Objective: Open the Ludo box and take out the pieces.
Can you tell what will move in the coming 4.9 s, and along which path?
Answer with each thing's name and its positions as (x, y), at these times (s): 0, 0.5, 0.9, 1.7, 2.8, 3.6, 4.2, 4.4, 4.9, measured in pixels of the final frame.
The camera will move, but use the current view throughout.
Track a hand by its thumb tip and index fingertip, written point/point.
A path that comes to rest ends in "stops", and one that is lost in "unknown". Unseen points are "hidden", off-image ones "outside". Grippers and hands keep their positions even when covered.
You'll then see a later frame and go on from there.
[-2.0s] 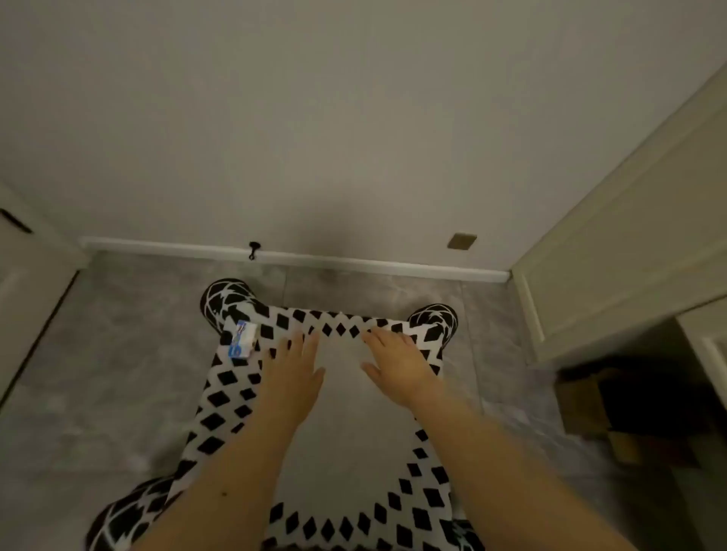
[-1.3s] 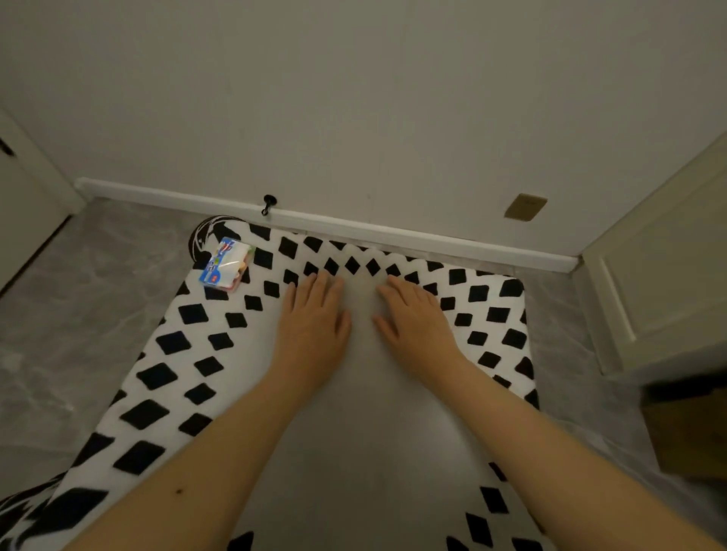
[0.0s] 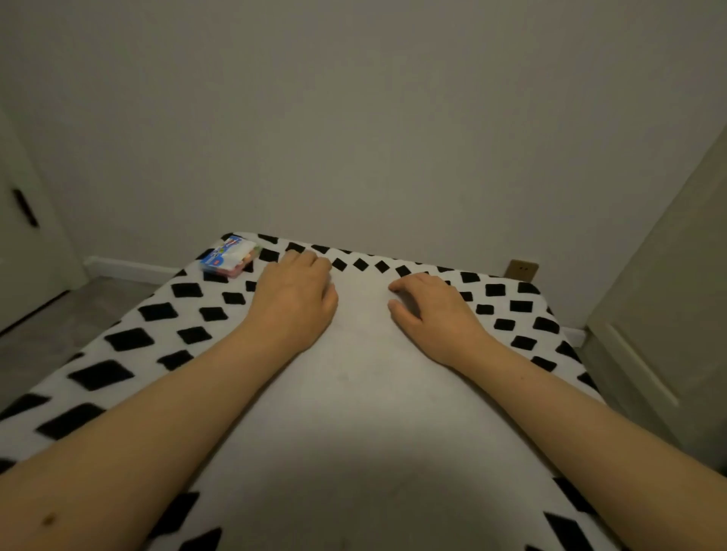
clear plastic Ludo box: (229, 257) (234, 246) (263, 262) (382, 338) (376, 307) (394, 338) stops
left hand: (329, 279)/(321, 273) (256, 273)/(249, 252) (282, 285)/(285, 278) (365, 348)/(360, 333) (371, 338)/(367, 321) (372, 336)/(368, 330) (346, 356)/(364, 345) (353, 356)/(367, 341) (369, 342)/(370, 325)
right hand: (391, 299)/(389, 283) (403, 297)/(397, 292) (412, 320)/(406, 313) (403, 350)/(402, 322) (398, 334)/(403, 321) (407, 339)/(407, 325) (409, 345)/(414, 333) (408, 345)/(414, 334) (420, 335)/(414, 332)

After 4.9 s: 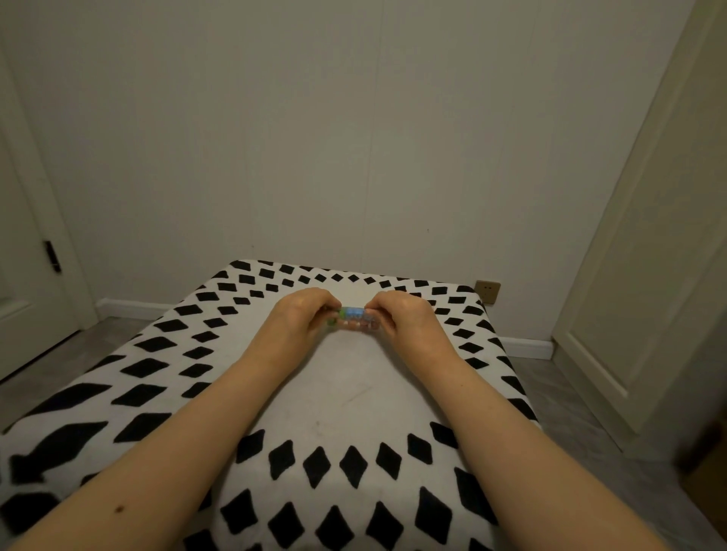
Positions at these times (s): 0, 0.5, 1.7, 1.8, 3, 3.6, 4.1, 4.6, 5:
clear plastic Ludo box: (353, 318) (359, 324) (346, 325) (345, 325) (346, 323) (347, 321) (338, 330) (326, 346) (356, 342)
foldable Ludo board sheet: hidden hidden (358, 312) (356, 309) (440, 275) (430, 292) stops
bunch of colorful Ludo pieces: hidden (359, 326) (352, 340) (352, 340) (352, 340) (352, 340) (352, 340) (341, 371) (367, 396)
left hand: (337, 316)/(338, 306) (345, 327)/(348, 304) (330, 295)/(330, 288) (328, 295)/(329, 287) (336, 310)/(332, 280) (338, 314)/(332, 298) (325, 323)/(313, 337) (325, 343)/(320, 357) (355, 350)/(354, 356)
right hand: (371, 310)/(368, 310) (369, 331)/(370, 309) (361, 326)/(369, 314) (361, 322)/(371, 312) (452, 277)/(455, 283) (427, 305)/(424, 300) (389, 318)/(384, 302) (368, 325)/(356, 319) (393, 333)/(377, 327)

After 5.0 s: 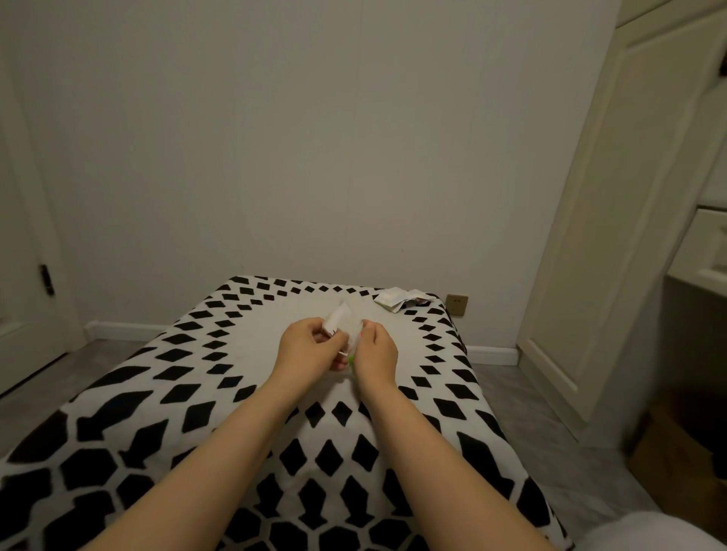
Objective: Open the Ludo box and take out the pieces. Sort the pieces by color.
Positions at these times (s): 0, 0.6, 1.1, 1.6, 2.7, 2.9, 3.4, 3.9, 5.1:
clear plastic Ludo box: (342, 329) (367, 338) (357, 335) (339, 344) (331, 337) (328, 338) (293, 319) (264, 294) (258, 287)
bunch of colorful Ludo pieces: (351, 360) (369, 379) (375, 375) stops
left hand: (342, 333)/(341, 339) (366, 337)/(366, 341) (352, 331)/(348, 342) (323, 331)/(321, 344) (307, 331)/(306, 325) (310, 327)/(308, 299) (328, 326)/(317, 342) (304, 302)/(281, 295) (376, 342)/(382, 330)
right hand: (370, 322)/(358, 319) (403, 332)/(390, 325) (383, 351)/(381, 331) (388, 355)/(380, 333) (382, 328)/(368, 319) (374, 331)/(360, 326) (373, 335)/(358, 329) (371, 335)/(358, 329) (388, 348)/(381, 338)

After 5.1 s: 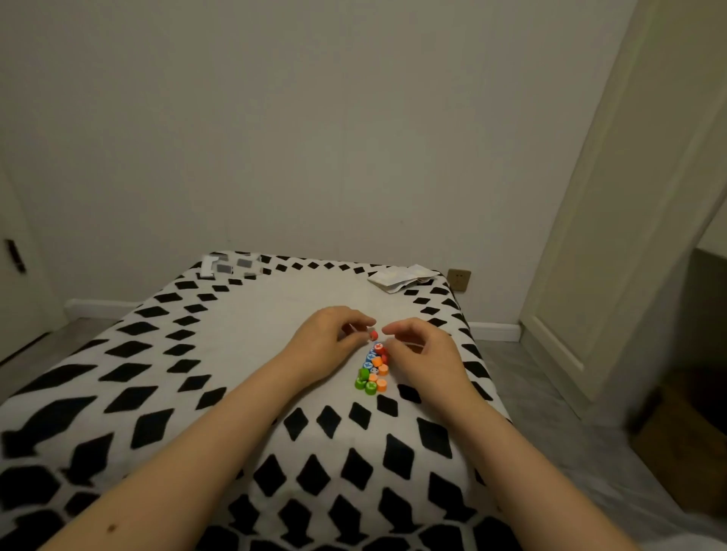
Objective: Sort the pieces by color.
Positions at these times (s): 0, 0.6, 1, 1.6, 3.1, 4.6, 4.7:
red Ludo piece: (373, 335) hidden hidden hidden (359, 344) stops
red Ludo piece: hidden (386, 344) (406, 348) hidden hidden (408, 354) (408, 354)
red Ludo piece: hidden hidden hidden (385, 358) hidden (407, 370) (407, 370)
left hand: (371, 330)/(378, 315) (372, 330)/(376, 326) (365, 342)/(366, 339) (382, 355)/(383, 353) (359, 369)/(350, 370) (378, 286)/(380, 264) (384, 282)/(385, 267)
right hand: (386, 338)/(378, 326) (385, 339)/(383, 333) (408, 341)/(408, 331) (381, 359)/(379, 351) (378, 342)/(381, 338) (418, 281)/(403, 278) (418, 282)/(404, 280)

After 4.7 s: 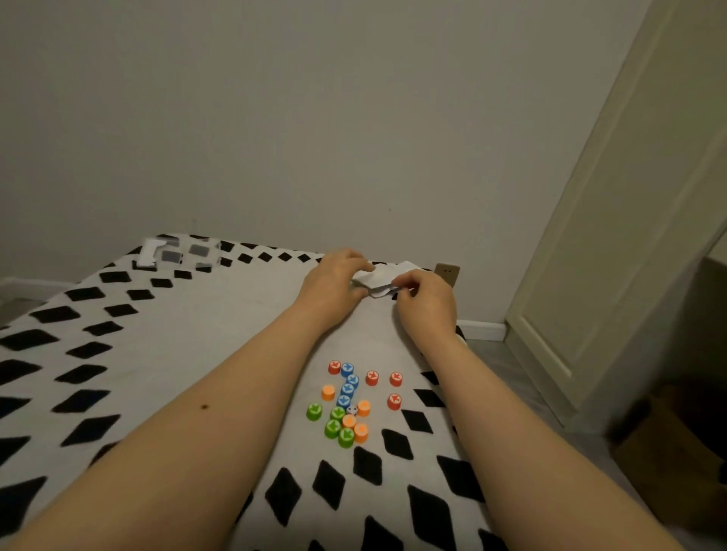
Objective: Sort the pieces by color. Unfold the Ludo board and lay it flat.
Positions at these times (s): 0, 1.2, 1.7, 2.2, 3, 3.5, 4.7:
foldable Ludo board sheet: (384, 278) (376, 255) (410, 271) (385, 260) (368, 260) (369, 246) (355, 267)
left hand: (368, 284)/(371, 265) (331, 251)/(337, 247) (408, 312)/(397, 262) (341, 243)/(347, 242) (354, 268)/(380, 230) (321, 265)/(334, 255) (391, 334)/(378, 287)
right hand: (410, 286)/(392, 282) (398, 283)/(394, 276) (412, 272)/(415, 274) (416, 266)/(409, 274) (394, 271)/(405, 254) (427, 256)/(429, 253) (407, 279)/(409, 274)

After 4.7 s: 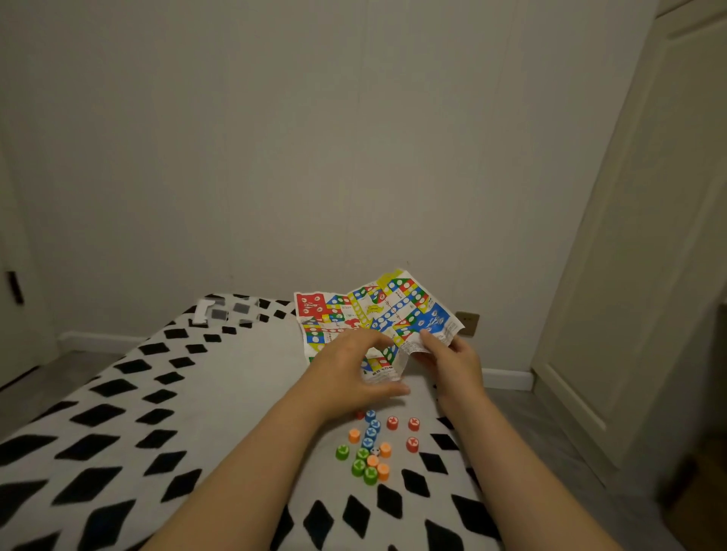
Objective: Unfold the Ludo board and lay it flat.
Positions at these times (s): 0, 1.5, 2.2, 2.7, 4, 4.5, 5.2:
foldable Ludo board sheet: (375, 323) (376, 321) (363, 338) (367, 320) (347, 352) (345, 359) (346, 361)
left hand: (408, 382)/(396, 339) (341, 354)/(360, 295) (341, 363)/(379, 307) (324, 349)/(344, 347) (307, 371)/(307, 368) (304, 379)/(305, 373) (354, 407)/(361, 387)
right hand: (422, 331)/(424, 327) (408, 338)/(405, 332) (399, 349)/(393, 337) (396, 349)/(394, 331) (410, 379)/(400, 370) (411, 388)/(406, 375) (415, 411)/(410, 397)

